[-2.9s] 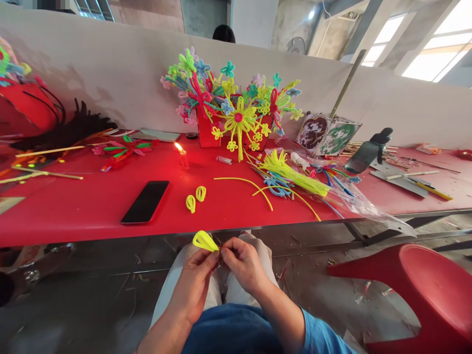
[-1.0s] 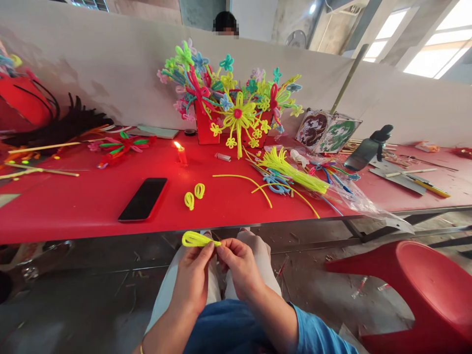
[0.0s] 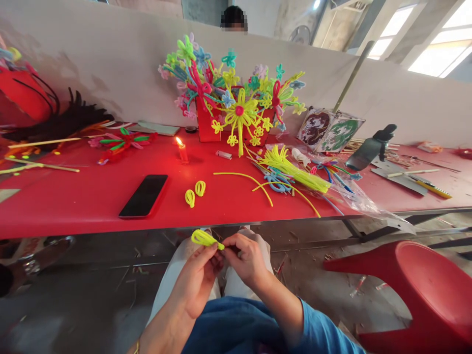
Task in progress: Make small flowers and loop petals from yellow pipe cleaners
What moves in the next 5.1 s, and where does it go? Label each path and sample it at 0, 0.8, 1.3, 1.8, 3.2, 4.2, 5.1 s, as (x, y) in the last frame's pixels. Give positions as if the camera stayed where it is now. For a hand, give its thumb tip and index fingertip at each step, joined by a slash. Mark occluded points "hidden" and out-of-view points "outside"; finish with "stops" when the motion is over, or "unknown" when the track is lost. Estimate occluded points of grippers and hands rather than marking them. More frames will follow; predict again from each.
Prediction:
yellow pipe cleaner loop petal: (206, 239) (206, 241) (206, 239) (208, 241) (207, 238) (226, 250) (228, 251)
left hand: (218, 244)/(215, 240) (221, 246)/(220, 244) (221, 242)/(220, 244) (220, 245)/(219, 244) (221, 243)/(220, 242) (230, 263)/(233, 266) (223, 266)/(228, 265)
right hand: (228, 248)/(221, 251) (223, 248)/(225, 253) (220, 249)/(222, 257) (227, 251)/(221, 252) (227, 247)/(223, 249) (228, 246)/(225, 248) (234, 236)/(234, 244)

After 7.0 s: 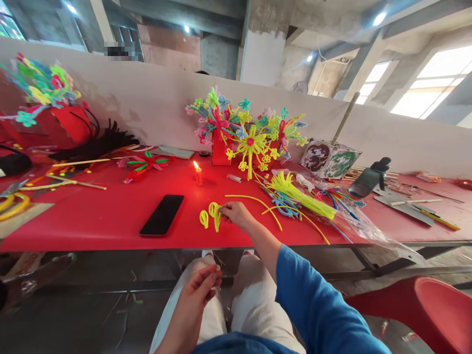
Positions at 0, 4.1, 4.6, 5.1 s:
yellow pipe cleaner: (259, 201) hidden hidden (249, 259)

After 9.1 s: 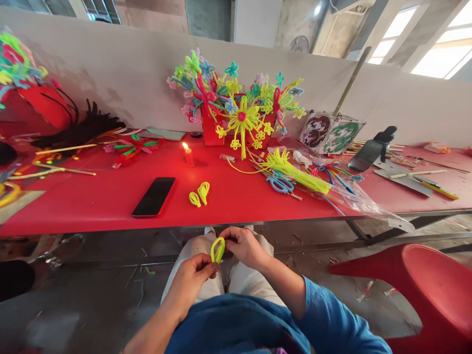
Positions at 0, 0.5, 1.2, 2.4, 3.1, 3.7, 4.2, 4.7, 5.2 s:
yellow pipe cleaner: (218, 251) (217, 254) (217, 246) (203, 231) (215, 253) (216, 258) (218, 261) (219, 252) (218, 259)
left hand: (219, 263)/(217, 271) (219, 264)/(215, 266) (223, 260)/(222, 262) (215, 240)/(217, 238) (217, 252)/(222, 242) (225, 249)/(226, 256) (229, 252)/(228, 262) (224, 246)/(228, 246) (226, 248)/(229, 249)
right hand: (225, 244)/(218, 243) (223, 248)/(219, 248) (219, 238)/(220, 239) (217, 240)/(217, 249) (232, 251)/(230, 254) (228, 247)/(223, 250) (229, 251)/(228, 255) (226, 244)/(223, 245) (228, 242)/(229, 247)

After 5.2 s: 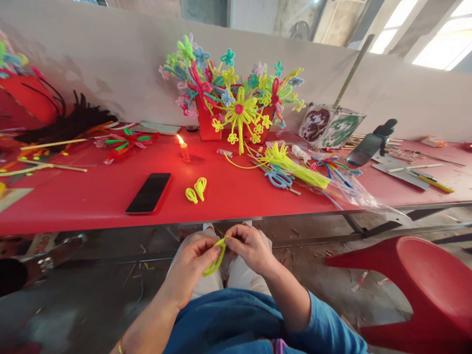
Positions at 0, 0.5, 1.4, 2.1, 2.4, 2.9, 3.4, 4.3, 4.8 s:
yellow pipe cleaner: (215, 257) (214, 257) (214, 263) (218, 262) (217, 263) (216, 257) (215, 258) (229, 252) (219, 243)
left hand: (224, 245)/(227, 246) (222, 246)/(221, 250) (226, 251)/(226, 254) (226, 252)/(227, 258) (226, 250)/(226, 255) (224, 245)/(225, 251) (228, 249)/(226, 260) (220, 256)/(233, 255) (227, 242)/(229, 244)
right hand: (225, 239)/(226, 244) (226, 242)/(222, 244) (224, 247)/(223, 250) (226, 251)/(228, 251) (225, 250)/(224, 252) (226, 247)/(226, 251) (226, 250)/(226, 254) (231, 249)/(229, 250) (237, 240)/(231, 237)

